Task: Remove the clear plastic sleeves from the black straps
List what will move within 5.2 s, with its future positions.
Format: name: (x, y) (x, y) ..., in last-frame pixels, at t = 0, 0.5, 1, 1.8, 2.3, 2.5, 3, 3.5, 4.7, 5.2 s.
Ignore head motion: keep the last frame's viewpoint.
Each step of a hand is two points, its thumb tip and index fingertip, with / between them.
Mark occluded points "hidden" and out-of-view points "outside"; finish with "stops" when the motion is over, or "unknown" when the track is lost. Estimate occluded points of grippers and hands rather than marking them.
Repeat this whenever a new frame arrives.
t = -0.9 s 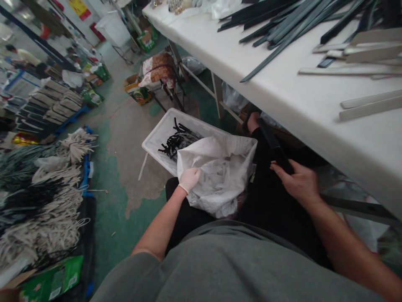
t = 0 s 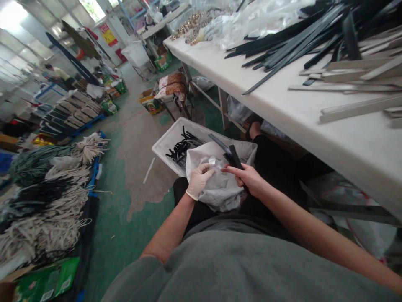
bunch of black straps: (235, 160) (232, 165) (231, 147) (234, 137) (244, 155) (243, 165) (243, 197) (232, 194) (213, 199) (208, 187)
clear plastic sleeve: (212, 162) (212, 161) (205, 172) (223, 196) (157, 147) (137, 154) (175, 187) (176, 188) (162, 185) (166, 192)
left hand: (217, 170)/(215, 166) (217, 168)/(214, 164) (217, 181)/(210, 170) (229, 200)/(230, 200) (136, 138)/(138, 135) (145, 149)/(149, 151) (190, 177)/(194, 181) (192, 180)/(196, 182) (189, 191)/(187, 187) (181, 187)/(187, 188)
right hand: (226, 167)/(225, 168) (224, 169)/(227, 173) (224, 158)/(228, 157) (227, 146)/(230, 144) (239, 160)/(239, 164) (240, 171)/(242, 179) (237, 205)/(242, 209) (230, 202)/(236, 206) (222, 212)/(225, 207) (203, 195)/(212, 197)

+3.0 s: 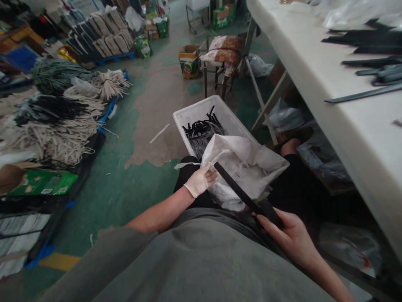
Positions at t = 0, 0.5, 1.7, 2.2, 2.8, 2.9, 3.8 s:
bunch of black straps: (267, 212) (249, 200) (225, 194) (228, 182) (221, 176) (225, 182) (225, 181)
clear plastic sleeve: (190, 164) (190, 165) (179, 157) (180, 165) (188, 166) (185, 165) (192, 170)
left hand: (209, 162)/(211, 168) (210, 166)/(213, 170) (204, 176)/(202, 171) (198, 168)/(203, 171) (207, 172)/(212, 175) (202, 169)/(208, 172) (220, 178)/(224, 182)
right hand: (257, 217)/(256, 222) (244, 207)/(245, 212) (230, 211)/(234, 208) (220, 187)/(226, 193) (217, 183)/(223, 186) (217, 188)/(224, 192) (220, 183)/(224, 175)

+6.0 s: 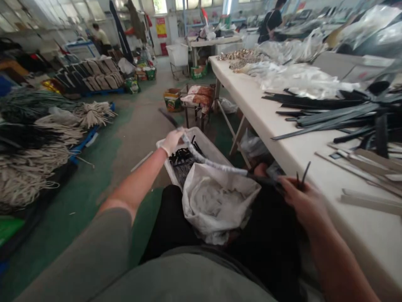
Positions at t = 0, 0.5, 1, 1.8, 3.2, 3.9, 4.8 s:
bunch of black straps: (298, 184) (272, 202) (268, 216) (232, 194) (211, 210) (209, 213) (216, 217)
clear plastic sleeve: hidden hidden hidden (217, 206) (174, 208) (172, 205) (179, 205)
left hand: (186, 127)/(187, 131) (220, 189)/(213, 190) (202, 197)/(200, 197) (223, 222)/(223, 207) (193, 204)/(197, 208) (190, 203)/(192, 206) (206, 221)/(208, 228)
right hand: (281, 178)/(279, 178) (263, 203)/(259, 204) (263, 216)/(262, 211) (220, 200)/(224, 202) (206, 212)/(205, 204) (207, 223)/(207, 212) (212, 222)/(216, 228)

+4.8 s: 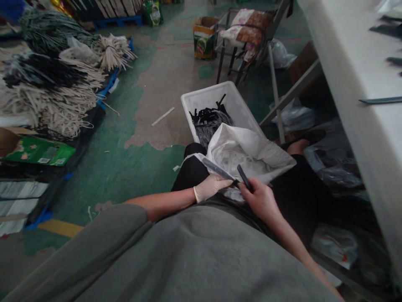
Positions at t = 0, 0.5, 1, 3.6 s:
bunch of black straps: (245, 181) (238, 174) (232, 168) (232, 177)
clear plastic sleeve: (207, 163) (193, 155) (193, 148) (189, 161)
left hand: (235, 182)/(234, 188) (209, 157)/(209, 161) (213, 162)/(215, 163) (211, 168)/(208, 171)

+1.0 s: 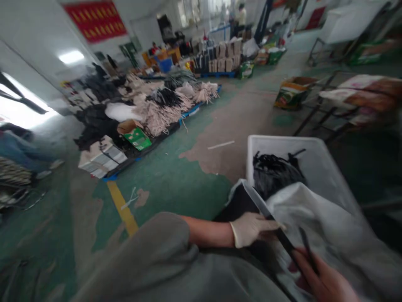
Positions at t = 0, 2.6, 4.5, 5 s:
bunch of black straps: (305, 253) (303, 266) outside outside
clear plastic sleeve: (254, 195) (246, 208) (266, 254) outside
left hand: (279, 227)/(278, 230) (276, 234)/(266, 233) (289, 214)/(294, 218) outside
right hand: (291, 257)/(286, 260) (287, 255)/(289, 266) (389, 296)/(344, 264) outside/(375, 282)

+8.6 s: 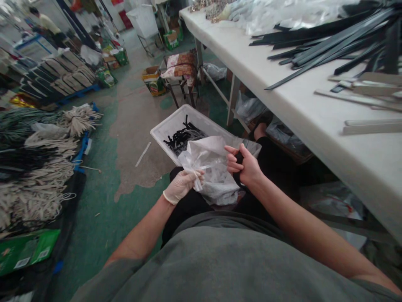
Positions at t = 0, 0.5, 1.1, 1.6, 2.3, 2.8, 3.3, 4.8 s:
bunch of black straps: (239, 159) (232, 153) (228, 172) (236, 164) (204, 177) (203, 188) (196, 186) (200, 190)
clear plastic sleeve: (192, 170) (223, 187) (211, 180) (172, 158) (177, 182) (159, 172) (163, 178) (168, 187)
left hand: (202, 178)/(205, 179) (230, 188)/(232, 189) (214, 176)/(215, 176) (186, 166)/(189, 164) (194, 182)/(198, 183) (159, 168)/(166, 171) (170, 175)/(177, 176) (186, 185)/(189, 187)
right hand: (237, 141)/(225, 149) (222, 152)/(220, 148) (225, 172)/(219, 170) (225, 167)/(220, 172) (201, 184)/(202, 189) (202, 196)/(206, 203) (193, 192)/(195, 199) (201, 192)/(210, 197)

